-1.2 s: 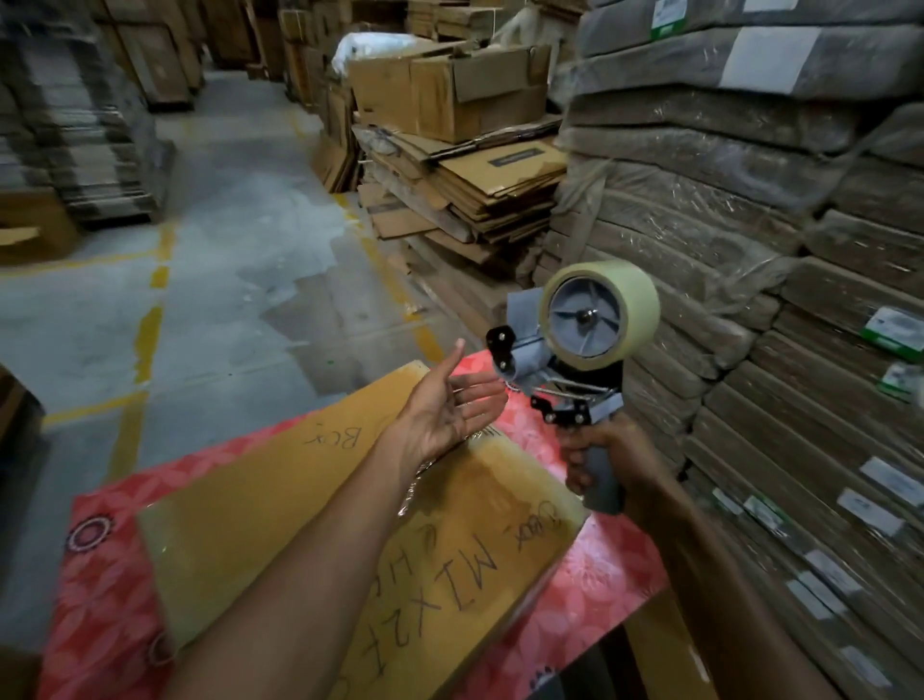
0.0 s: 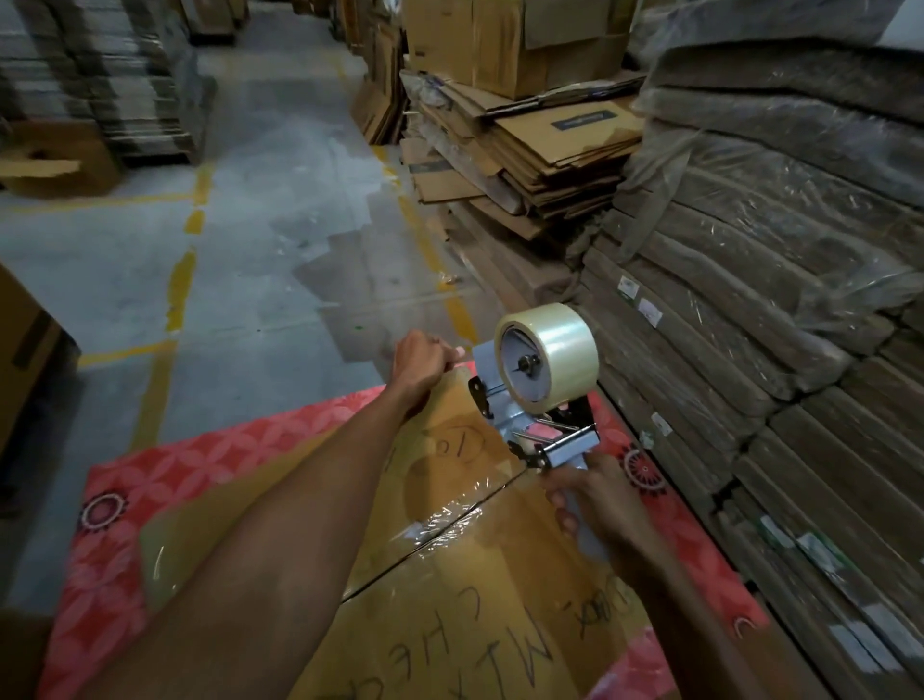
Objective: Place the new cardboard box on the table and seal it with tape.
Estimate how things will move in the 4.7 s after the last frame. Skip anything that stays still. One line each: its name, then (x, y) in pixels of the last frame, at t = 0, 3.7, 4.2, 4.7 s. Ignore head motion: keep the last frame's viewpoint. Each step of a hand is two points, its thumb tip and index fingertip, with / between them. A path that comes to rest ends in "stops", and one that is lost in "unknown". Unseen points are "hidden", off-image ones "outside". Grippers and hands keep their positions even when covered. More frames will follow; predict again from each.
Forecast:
handheld tape dispenser with clear tape roll: (541, 397) (719, 566) (697, 563) (705, 525)
left hand: (457, 358)/(454, 367) (656, 534)/(610, 508) (650, 538)/(623, 516) (669, 555)/(619, 516)
right hand: (536, 482)/(545, 481) outside outside (732, 641)/(722, 645)

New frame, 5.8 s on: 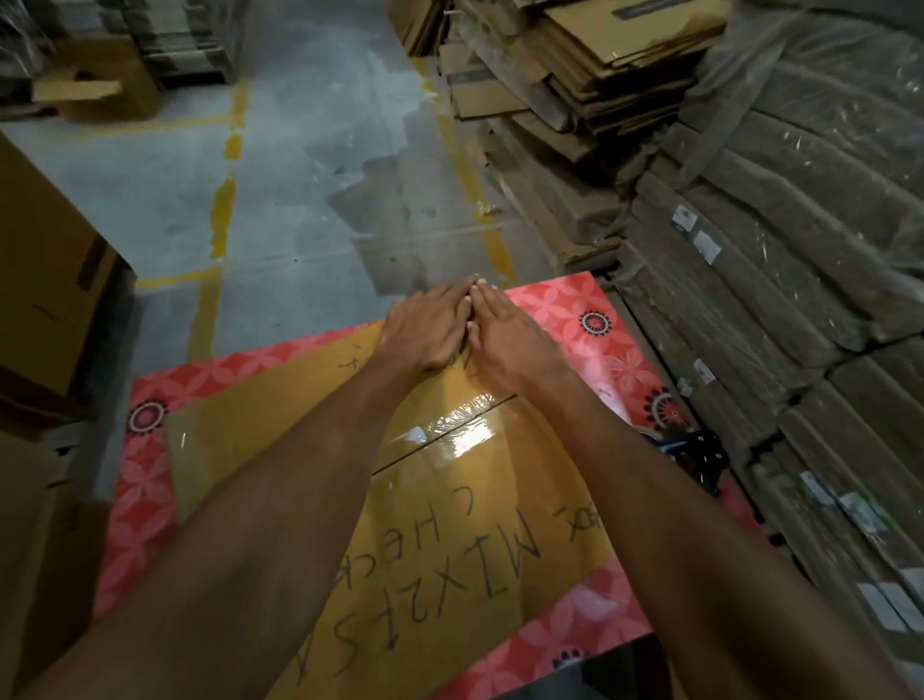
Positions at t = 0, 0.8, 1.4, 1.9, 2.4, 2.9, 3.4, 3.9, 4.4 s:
cardboard box with handwriting and hazard label: (404, 498) (404, 498) (404, 498) (404, 498) (404, 498) (427, 546) (432, 572) hidden hidden
left hand: (466, 302)/(472, 278) (514, 360)/(515, 318) (557, 406)/(559, 362) (456, 540)/(412, 467) (299, 571)/(252, 504) outside/(191, 676) outside unknown
right hand: (472, 322)/(477, 285) (531, 420)/(539, 367) (586, 513)/(599, 444) (462, 539)/(450, 501) (468, 474)/(455, 409) (607, 534)/(634, 475) (618, 595)/(631, 514) outside/(179, 328) unknown

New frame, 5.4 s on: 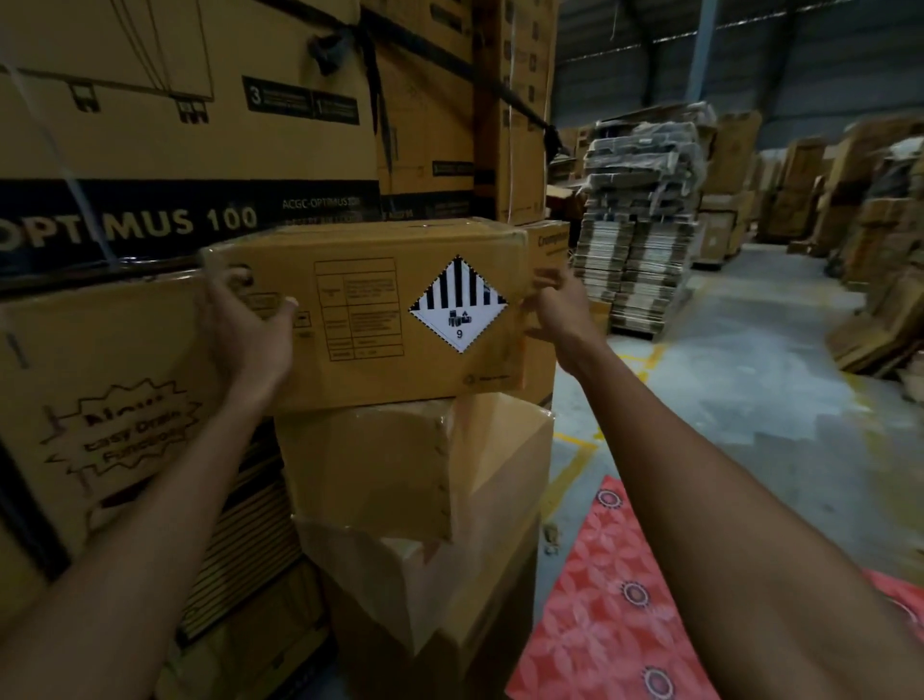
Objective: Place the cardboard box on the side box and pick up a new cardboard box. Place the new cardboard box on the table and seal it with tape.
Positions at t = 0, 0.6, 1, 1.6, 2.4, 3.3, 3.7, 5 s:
plain cardboard box with white stickers: outside outside outside outside hidden outside outside (907, 684)
left hand: (289, 296)/(243, 275) outside outside outside outside outside outside/(876, 570) outside/(860, 580)
right hand: (526, 302)/(533, 272) outside unknown

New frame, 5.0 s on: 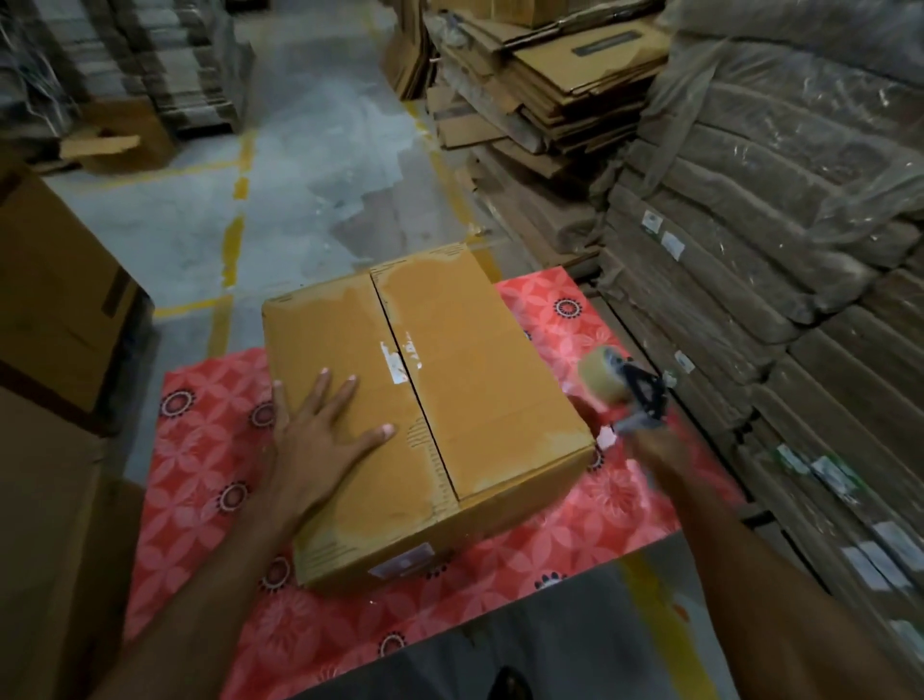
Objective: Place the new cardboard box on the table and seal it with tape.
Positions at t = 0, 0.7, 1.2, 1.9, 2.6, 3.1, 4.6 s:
handheld tape dispenser with clear tape roll: (628, 390) (456, 297) (436, 287) (433, 280) (425, 304) (451, 330) (423, 327)
plain cardboard box with white stickers: (426, 411) (499, 450) stops
left hand: (387, 429)/(349, 375) (359, 299)/(393, 327) (371, 309)/(382, 311) (364, 318)/(375, 315) (373, 322)/(373, 317) (355, 298)/(355, 302) (386, 327)/(392, 317)
right hand: (632, 423)/(632, 431) (483, 395)/(466, 390) (438, 372)/(431, 354) (428, 358)/(419, 344) (423, 376)/(431, 370) (432, 392)/(448, 391) (446, 395)/(450, 398)

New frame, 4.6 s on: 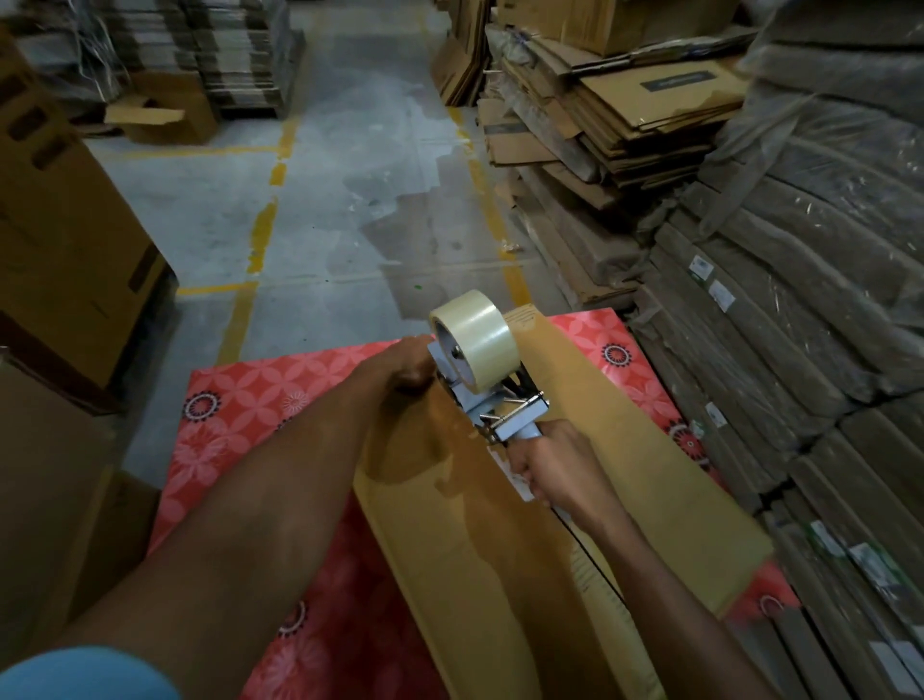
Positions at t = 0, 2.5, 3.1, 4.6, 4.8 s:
handheld tape dispenser with clear tape roll: (487, 378) (584, 503) (616, 540) (650, 605) (715, 565)
left hand: (437, 363)/(441, 350) (512, 385)/(457, 346) (509, 377)/(452, 342) (584, 506)/(553, 425) (580, 516)/(553, 422)
right hand: (515, 467)/(521, 473) (602, 614)/(602, 643) (643, 678)/(653, 655) outside (667, 635)/(671, 649)

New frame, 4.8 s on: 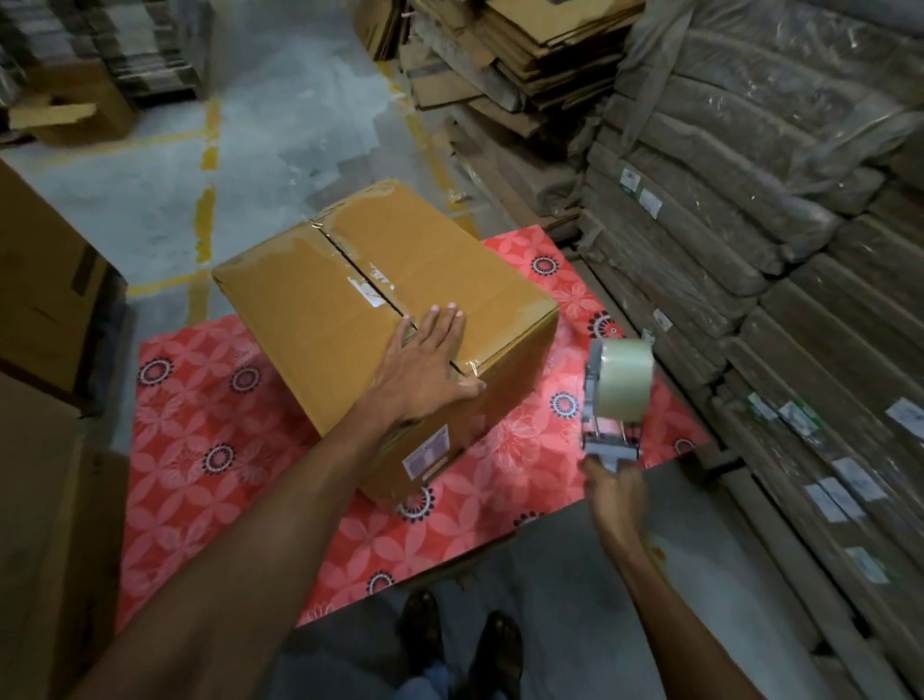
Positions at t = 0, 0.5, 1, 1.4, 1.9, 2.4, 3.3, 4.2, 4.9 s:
handheld tape dispenser with clear tape roll: (616, 407) (601, 387) (605, 390) (605, 390) (605, 390) (605, 390) (605, 390) (604, 387) (566, 234)
plain cardboard box with white stickers: (387, 325) (387, 325) (387, 325) (387, 325) (387, 325) (387, 325) (315, 382) (341, 394) (325, 381)
left hand: (488, 379)/(460, 308) (486, 377)/(452, 314) (342, 263)/(327, 235) (309, 236)/(309, 212) (337, 250)/(329, 223) (377, 283)/(354, 252) (331, 378)/(270, 372) (454, 360)/(428, 315) (464, 219)/(488, 262)
right hand: (578, 467)/(583, 477) (583, 450)/(599, 452) (371, 302)/(362, 286) (314, 252)/(317, 224) (358, 306)/(364, 274) (419, 372)/(423, 329) (444, 387)/(459, 327) (593, 429)/(620, 436) (534, 334)/(531, 319)

